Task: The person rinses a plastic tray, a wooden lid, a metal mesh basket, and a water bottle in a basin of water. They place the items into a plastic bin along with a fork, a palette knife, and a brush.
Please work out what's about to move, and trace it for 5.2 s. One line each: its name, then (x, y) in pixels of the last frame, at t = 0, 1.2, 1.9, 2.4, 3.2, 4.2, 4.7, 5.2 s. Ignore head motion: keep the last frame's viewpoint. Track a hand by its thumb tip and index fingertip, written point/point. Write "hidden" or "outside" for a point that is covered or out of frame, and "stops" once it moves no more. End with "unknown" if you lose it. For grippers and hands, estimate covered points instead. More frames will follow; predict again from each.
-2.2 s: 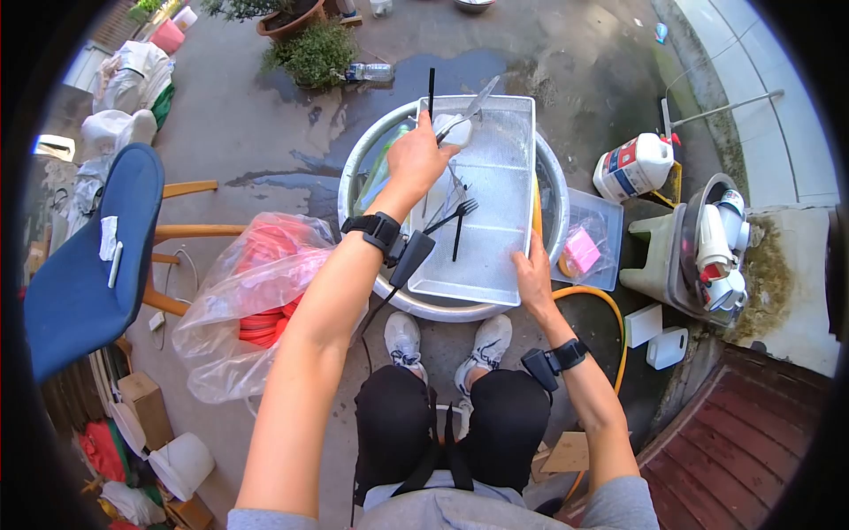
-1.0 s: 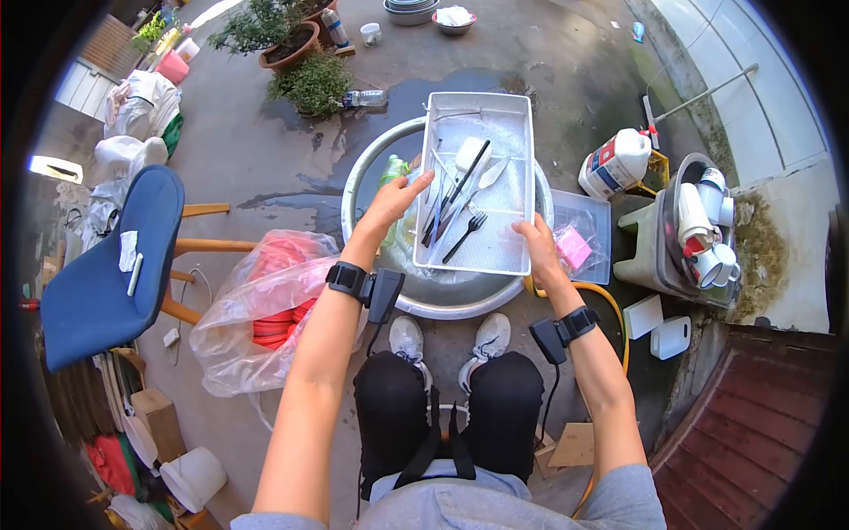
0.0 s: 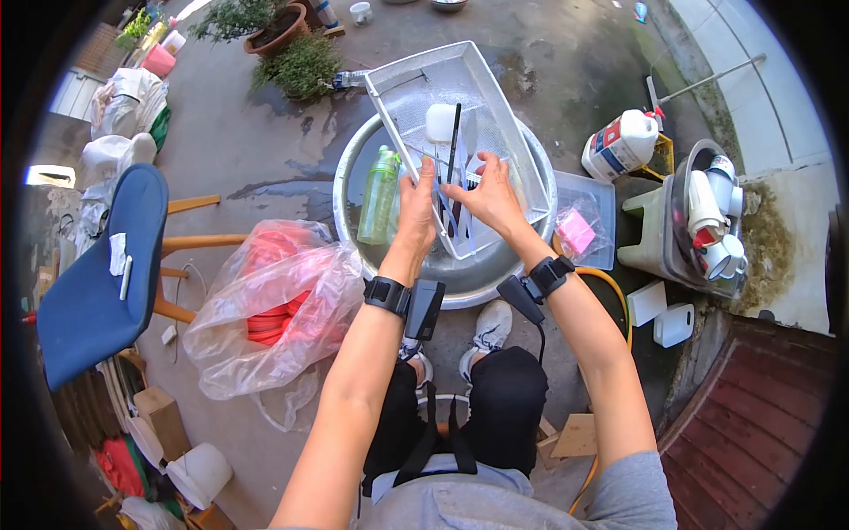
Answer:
white metal mesh basket: (455, 143) (443, 167) (429, 171) (453, 164) (456, 184) (439, 198) (457, 209) (448, 206)
bunch of utensils with brush and palette knife: (451, 166) (453, 186) (483, 179) (611, 214) (579, 216) (577, 223) stops
thin metal spoon: hidden hidden (438, 199) (451, 202) (454, 218) (460, 185) (483, 202) (511, 210)
bent metal rod with flat end: (409, 82) (411, 121) (416, 127) (436, 120) (446, 144) (430, 161) (464, 172) (517, 163)
left hand: (426, 156)/(428, 164) (423, 178)/(416, 185) (410, 178)/(425, 183) (421, 169)/(427, 177) (427, 193)/(431, 197) (422, 214)/(418, 216) (441, 224)/(431, 223) (431, 217)/(426, 219)
right hand: (445, 189)/(485, 153) (441, 195)/(467, 178) (469, 173)/(468, 173) (603, 205)/(606, 209) (570, 226)/(590, 214) (460, 202)/(465, 196) (484, 179)/(484, 185) (516, 183)/(512, 189)

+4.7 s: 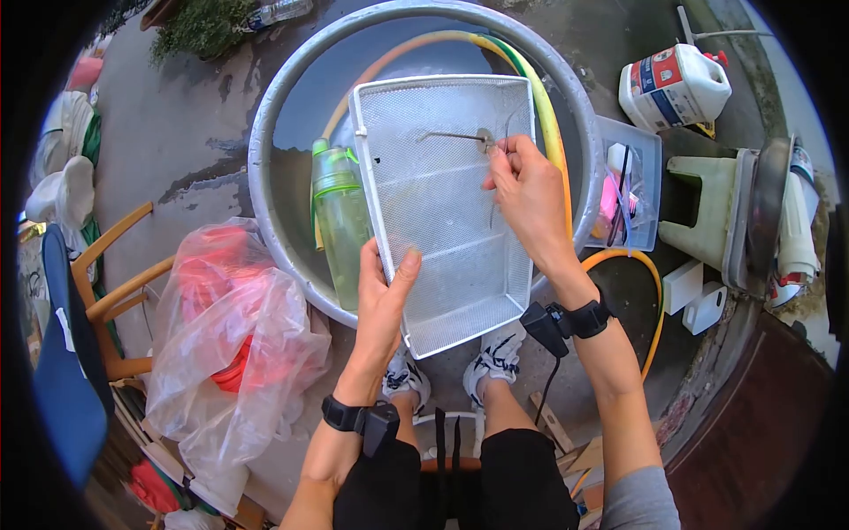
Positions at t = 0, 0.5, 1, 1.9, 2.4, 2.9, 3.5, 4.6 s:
white metal mesh basket: (446, 209) (428, 194) (423, 185) (415, 198) (414, 205) (434, 179) (432, 185) (469, 183)
thin metal spoon: (494, 192) (550, 215) (646, 223) hidden hidden hidden hidden hidden
bent metal rod with flat end: (454, 135) (561, 120) (677, 199) hidden hidden hidden hidden hidden
left hand: (416, 251)/(400, 233) (397, 227)/(392, 217) (383, 217)/(384, 209) (394, 241)/(382, 223) (376, 238)/(382, 232) (390, 241)/(393, 233) (406, 241)/(390, 228) (485, 273)/(454, 223)
right hand: (494, 149)/(494, 157) (560, 161)/(551, 172) (660, 203)/(653, 207) (538, 267)/(550, 230) (496, 266)/(496, 233) (518, 243)/(525, 199) (505, 236)/(499, 215) (503, 217)/(484, 212)

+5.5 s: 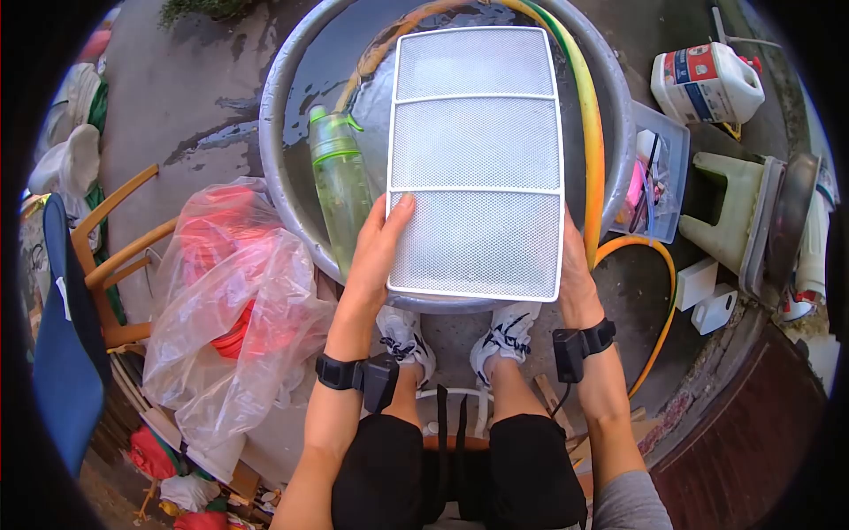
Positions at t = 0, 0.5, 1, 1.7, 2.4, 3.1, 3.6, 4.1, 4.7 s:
white metal mesh basket: (476, 162) (469, 149) (484, 123) (473, 143) (469, 146) (445, 137) (435, 147) (426, 153) (406, 114)
left hand: (406, 196)/(414, 190) (382, 192)/(402, 186) (398, 217)/(375, 176) (433, 203)/(406, 172) (467, 241)/(439, 190) (482, 233)/(415, 169) (462, 209)/(391, 175) (425, 203)/(380, 187) (457, 214)/(380, 174)
right hand: (567, 189)/(522, 184) (578, 194)/(526, 192) (561, 205)/(539, 173) (527, 193)/(531, 179) (516, 176)/(509, 175) (509, 165)/(461, 163) (488, 181)/(435, 187) (424, 280)/(424, 224) (439, 279)/(412, 229)

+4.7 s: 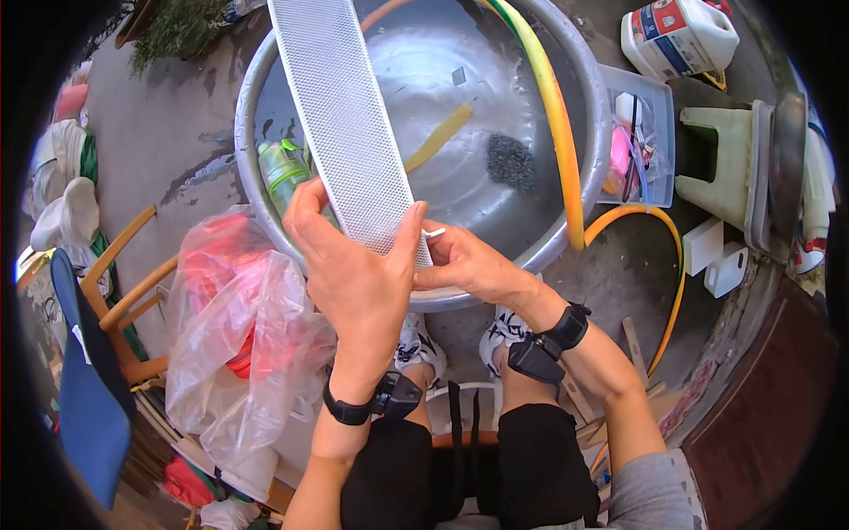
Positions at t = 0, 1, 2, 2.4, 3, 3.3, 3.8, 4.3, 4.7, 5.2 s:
white metal mesh basket: (348, 126) (331, 139) (341, 117) (373, 132) (388, 202) (381, 185) (389, 209) (369, 164) (358, 148) (350, 143)
left hand: (415, 213)/(330, 188) (365, 208)/(300, 184) (375, 237)/(285, 195) (418, 259)/(313, 205) (411, 247)/(313, 199) (399, 242)/(308, 200) (376, 226)/(303, 191) (350, 210)/(286, 171) (331, 209)/(272, 171) (305, 215)/(252, 179)
right hand: (407, 280)/(379, 234) (492, 207)/(490, 178) (429, 166)/(458, 118) (433, 168)/(464, 144) (442, 163)/(466, 152) (432, 179)/(464, 139) (508, 179)/(527, 142) (740, 214)/(770, 217) (741, 201)/(742, 206) (750, 195)/(743, 189)

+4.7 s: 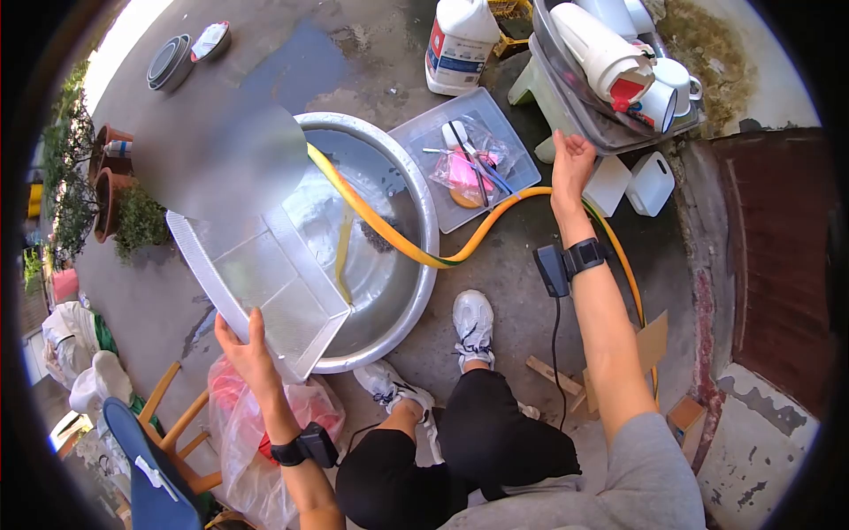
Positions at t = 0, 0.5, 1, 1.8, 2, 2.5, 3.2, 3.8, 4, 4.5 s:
steel bowl of cups and flasks: (613, 64) (611, 60) (611, 70) (612, 95) (612, 95) (616, 94) (616, 92) (610, 95) (612, 94) (612, 85)
left hand: (252, 311)/(228, 305) (245, 318)/(222, 311) (243, 324)/(224, 317) (241, 320)/(224, 314) (239, 317)/(222, 312) (236, 316)/(222, 310) (235, 330)/(221, 325) (233, 325)/(218, 319) (232, 325)/(217, 317) (254, 324)/(238, 320)
right hand: (555, 131)/(571, 132) (577, 114)/(572, 116) (579, 129)/(577, 128) (592, 166)/(591, 165) (595, 168)/(588, 167) (636, 185)/(612, 178) (627, 189)/(604, 181) (626, 195)/(601, 185) (625, 199)/(600, 189) (372, 242)/(377, 267)

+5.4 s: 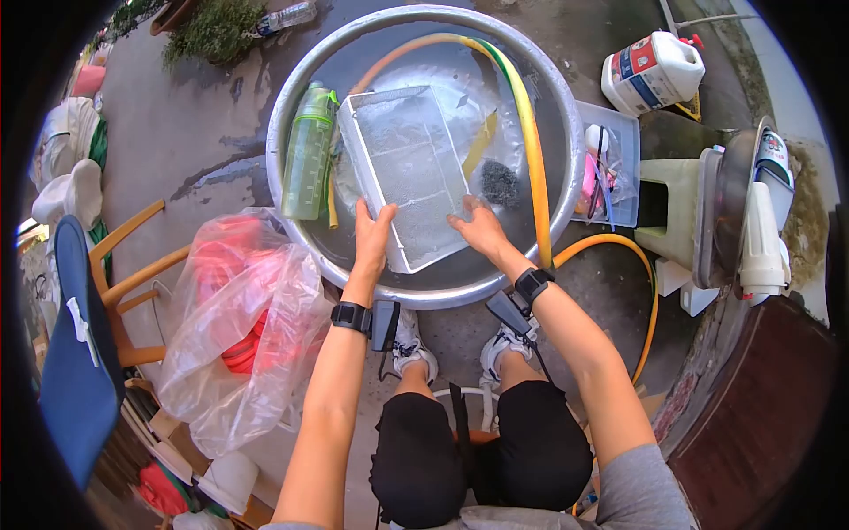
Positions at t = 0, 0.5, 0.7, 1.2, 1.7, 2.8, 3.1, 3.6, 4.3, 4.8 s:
white metal mesh basket: (407, 176) (421, 165) (419, 164) (433, 166) (519, 158) (719, 309) (723, 307) (651, 240) (484, 132) (382, 115)
yellow garden hose: (533, 152) (533, 152) (533, 152) (533, 152) (533, 152) (533, 152) (533, 152) (533, 152) (537, 206) (612, 175)
left hand: (392, 206)/(377, 193) (411, 202)/(395, 205) (416, 199)/(395, 200) (337, 259)/(340, 246) (279, 310)/(286, 284) unknown
right hand: (450, 215)/(464, 197) (420, 256)/(428, 237) (426, 243)/(428, 226) (483, 171)/(471, 172) (637, 186)/(588, 161) (772, 310)/(757, 294) (737, 324)/(726, 296) (614, 314)/(629, 306) (552, 228)/(568, 201) (612, 211)/(602, 190)

